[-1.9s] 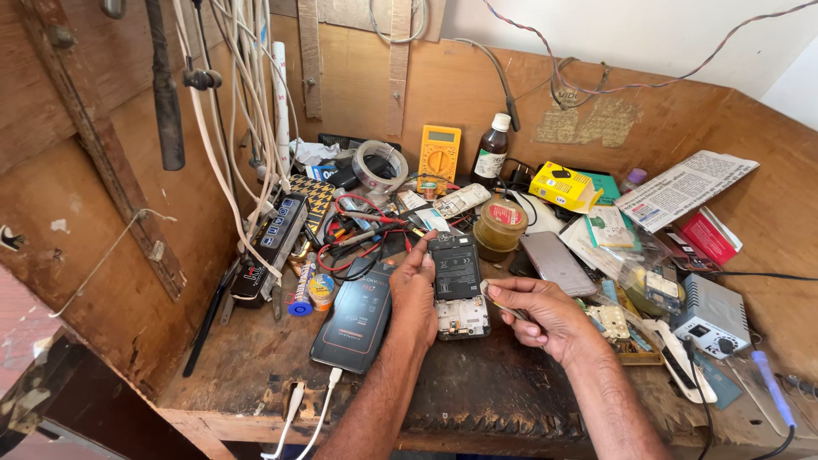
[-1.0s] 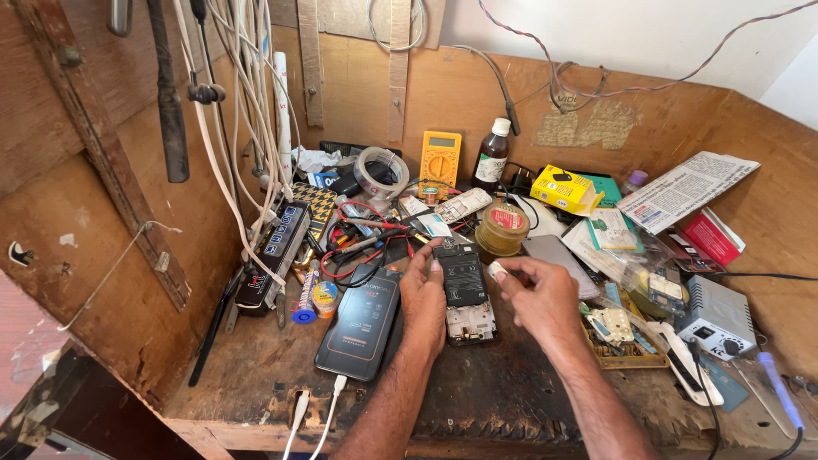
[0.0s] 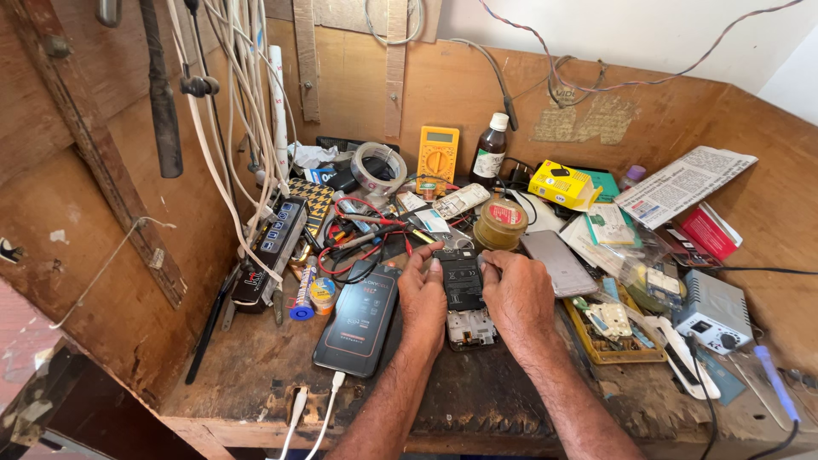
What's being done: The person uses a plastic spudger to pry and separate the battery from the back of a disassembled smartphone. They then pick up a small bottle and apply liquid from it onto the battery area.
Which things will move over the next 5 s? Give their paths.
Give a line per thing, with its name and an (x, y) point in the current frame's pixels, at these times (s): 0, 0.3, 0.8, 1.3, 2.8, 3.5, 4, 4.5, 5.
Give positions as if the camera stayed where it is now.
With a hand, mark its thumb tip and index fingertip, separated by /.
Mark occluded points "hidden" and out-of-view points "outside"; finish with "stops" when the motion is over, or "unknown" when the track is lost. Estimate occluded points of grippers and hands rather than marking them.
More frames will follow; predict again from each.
disassembled smartphone with black battery: (464, 296) (464, 300) (464, 305) (465, 305) (464, 286) (482, 258) (467, 272) (460, 266) (460, 265)
white-tipped spudger: (484, 267) (488, 272) (489, 278) (492, 281) (509, 298) (570, 199) (518, 273) (500, 274) (508, 286)
left hand: (436, 262)/(443, 244) (437, 264)/(445, 247) (438, 266)/(447, 249) (440, 268)/(448, 250) (433, 251)/(438, 237) (465, 264)/(464, 245) (447, 259)/(454, 246) (435, 256)/(445, 243) (435, 253)/(444, 242)
right hand: (484, 267)/(485, 256) (486, 270)/(487, 259) (490, 278)/(491, 268) (492, 283)/(492, 273) (487, 309)/(497, 311) (553, 209)/(558, 207) (514, 277)/(517, 269) (497, 272)/(498, 260) (501, 284)/(501, 271)

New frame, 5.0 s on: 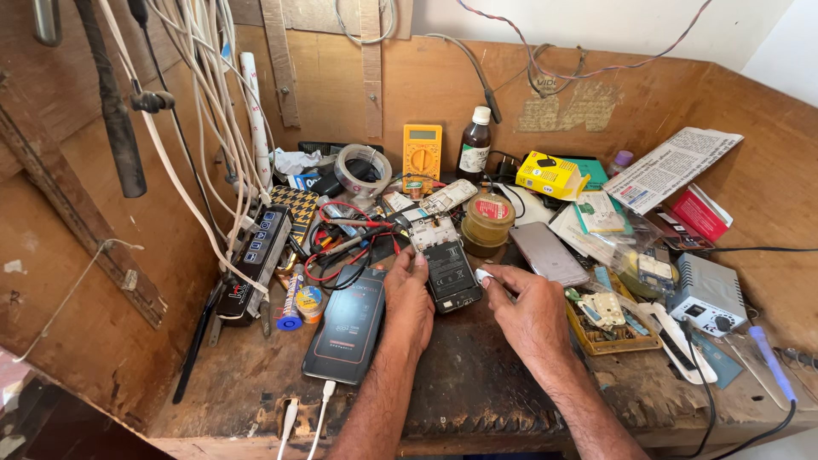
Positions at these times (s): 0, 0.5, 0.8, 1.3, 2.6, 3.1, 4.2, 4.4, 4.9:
right hand: (486, 282)/(486, 269) (481, 285)/(482, 272) (478, 285)/(479, 273) (481, 282)/(478, 277) (475, 271)/(471, 264) (483, 277)/(475, 270) stops

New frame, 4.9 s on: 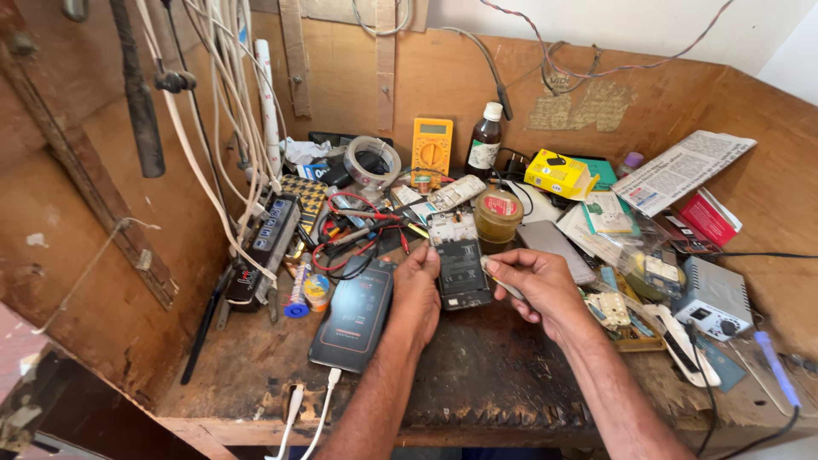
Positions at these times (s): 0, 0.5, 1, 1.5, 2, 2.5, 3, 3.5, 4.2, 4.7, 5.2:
right hand: (491, 265)/(488, 265) (490, 276)/(492, 277) (494, 277)/(491, 278) (495, 278)/(493, 281) (488, 264)/(491, 260) stops

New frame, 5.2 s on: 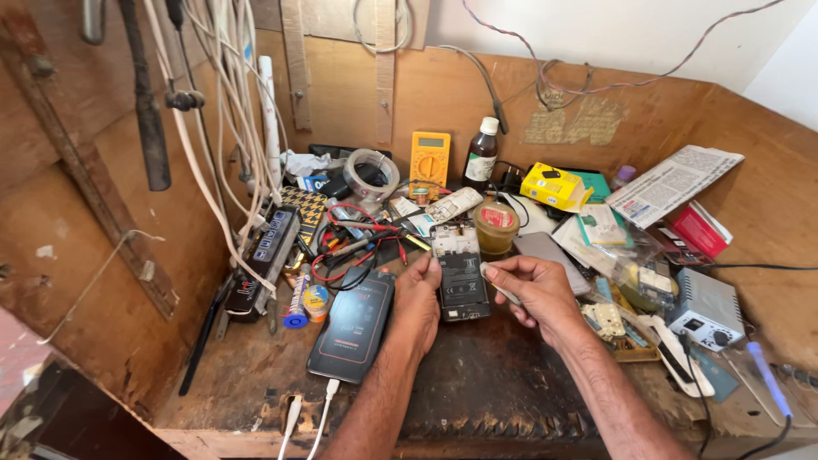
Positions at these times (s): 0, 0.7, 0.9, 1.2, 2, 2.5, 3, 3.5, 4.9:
white-tipped spudger: (501, 287) (499, 298) (500, 301) (502, 302) (507, 293) (514, 287) (500, 268) (492, 265) (495, 278)
right hand: (491, 273)/(490, 273) (487, 285)/(488, 288) (491, 286)/(489, 286) (492, 286)/(489, 287) (502, 283)/(501, 285) (508, 279)/(504, 280) (497, 267)/(498, 255) (486, 262)/(492, 248) (489, 266)/(484, 258)

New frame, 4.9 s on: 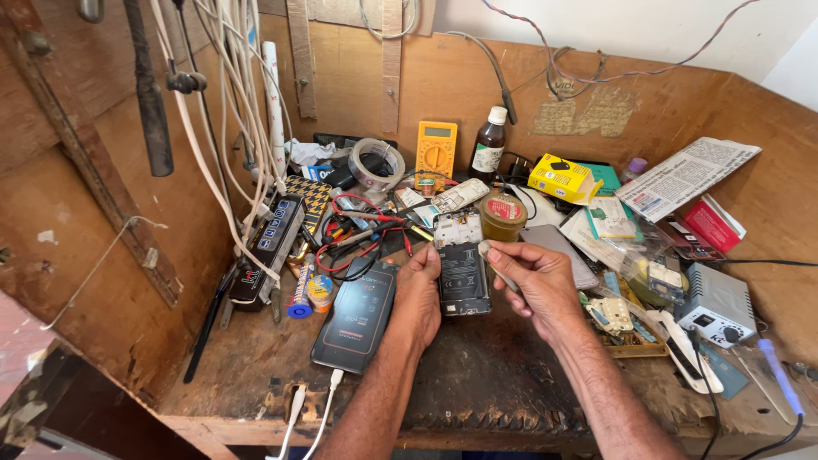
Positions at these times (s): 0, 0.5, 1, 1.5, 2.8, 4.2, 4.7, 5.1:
white-tipped spudger: (498, 268) (497, 273) (501, 282) (505, 290) (516, 288) (527, 255) (510, 275) (506, 273)
left hand: (434, 246)/(455, 238) (436, 246)/(457, 241) (437, 246)/(457, 240) (438, 246)/(460, 244) (431, 243)/(447, 238) (433, 230)/(448, 216) (415, 230)/(444, 219) (413, 229)/(439, 216)
right hand: (493, 257)/(488, 248) (493, 266)/(491, 259) (494, 273)/(495, 274) (494, 273)/(497, 284) (502, 288)/(508, 293) (504, 259)/(503, 264) (511, 272)/(509, 271) (505, 272)/(507, 274)

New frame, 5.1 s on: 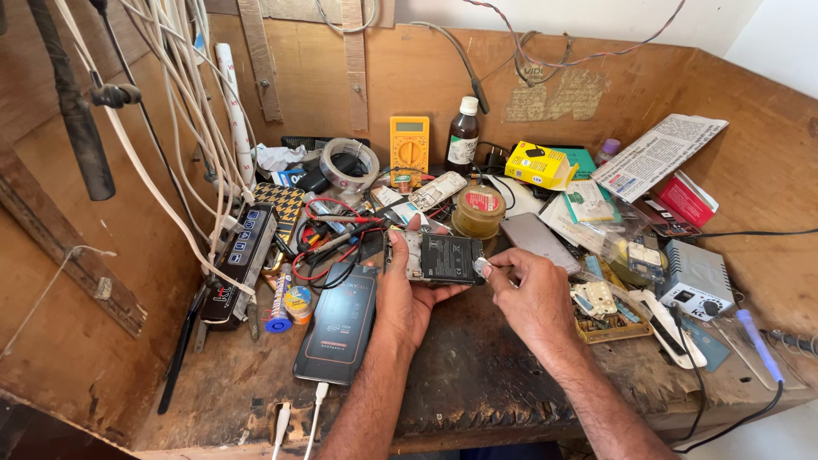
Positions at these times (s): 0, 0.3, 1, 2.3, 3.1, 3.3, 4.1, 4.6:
left hand: (392, 234)/(418, 217) (392, 233)/(421, 218) (392, 234)/(420, 229) (404, 234)/(430, 233) (391, 237)/(425, 232) (395, 236)/(425, 233) (390, 234)/(419, 216) (386, 235)/(415, 216)

